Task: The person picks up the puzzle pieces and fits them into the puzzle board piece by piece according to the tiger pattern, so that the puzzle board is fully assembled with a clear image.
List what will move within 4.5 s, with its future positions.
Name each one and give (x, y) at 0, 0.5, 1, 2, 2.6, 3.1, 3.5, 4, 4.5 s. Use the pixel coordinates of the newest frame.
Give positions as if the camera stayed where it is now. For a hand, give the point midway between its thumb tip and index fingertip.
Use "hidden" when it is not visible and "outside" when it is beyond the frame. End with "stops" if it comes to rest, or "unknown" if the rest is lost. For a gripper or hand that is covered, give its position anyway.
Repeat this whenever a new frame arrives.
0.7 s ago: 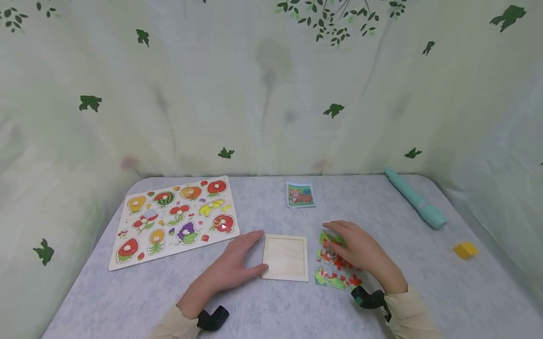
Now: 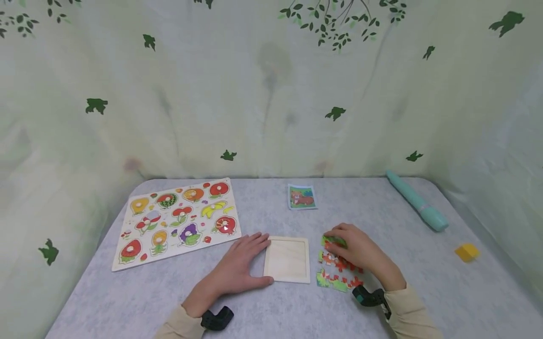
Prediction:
green and orange corner puzzle piece: (327, 240) (326, 241) (324, 240) (319, 238) (312, 235) (303, 235) (295, 236) (288, 241) (280, 246)
right hand: (317, 243) (318, 242) (316, 241) (311, 240) (303, 237) (295, 236) (288, 237) (281, 240) (273, 246)

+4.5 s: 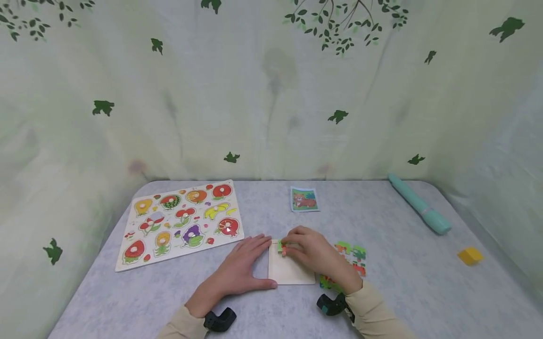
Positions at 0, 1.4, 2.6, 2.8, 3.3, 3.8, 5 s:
right hand: (276, 248) (270, 251) (270, 250) (271, 251) (278, 249) (286, 245) (311, 243)

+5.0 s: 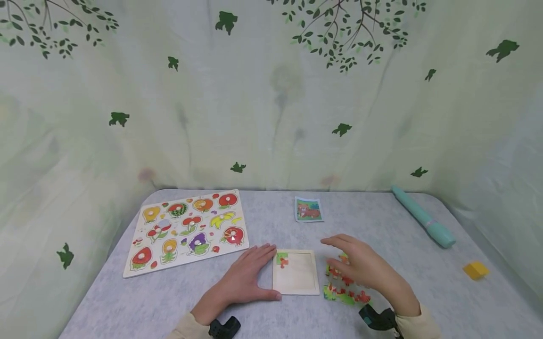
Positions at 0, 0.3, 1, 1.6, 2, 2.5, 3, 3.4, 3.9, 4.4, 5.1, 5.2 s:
right hand: (316, 253) (319, 252) (331, 251) (337, 253) stops

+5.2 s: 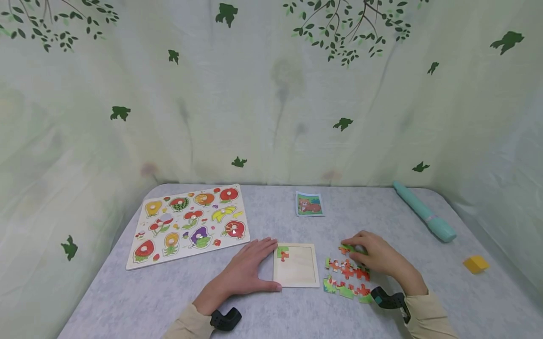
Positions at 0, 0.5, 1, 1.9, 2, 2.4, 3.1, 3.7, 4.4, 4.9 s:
green and orange edge puzzle piece: (347, 249) (346, 247) (344, 247) (335, 239) (333, 239) (326, 239) (314, 243) (301, 250) (295, 252) (293, 252)
right hand: (336, 250) (336, 249) (335, 248) (326, 241) (324, 241) (317, 242) (306, 244) (293, 248) (286, 254) (286, 254)

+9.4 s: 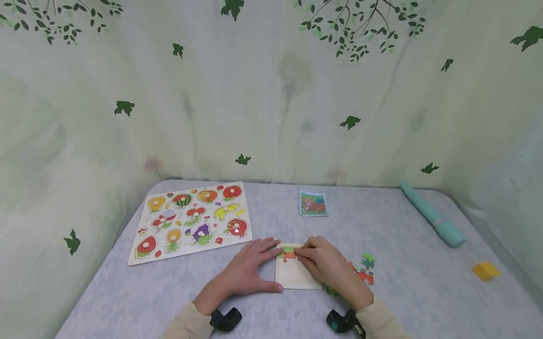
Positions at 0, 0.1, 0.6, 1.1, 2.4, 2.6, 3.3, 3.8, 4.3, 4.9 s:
right hand: (289, 255) (288, 254) (288, 255) (288, 254) (324, 252) (334, 252) (353, 258) (358, 262) (358, 261) (356, 258)

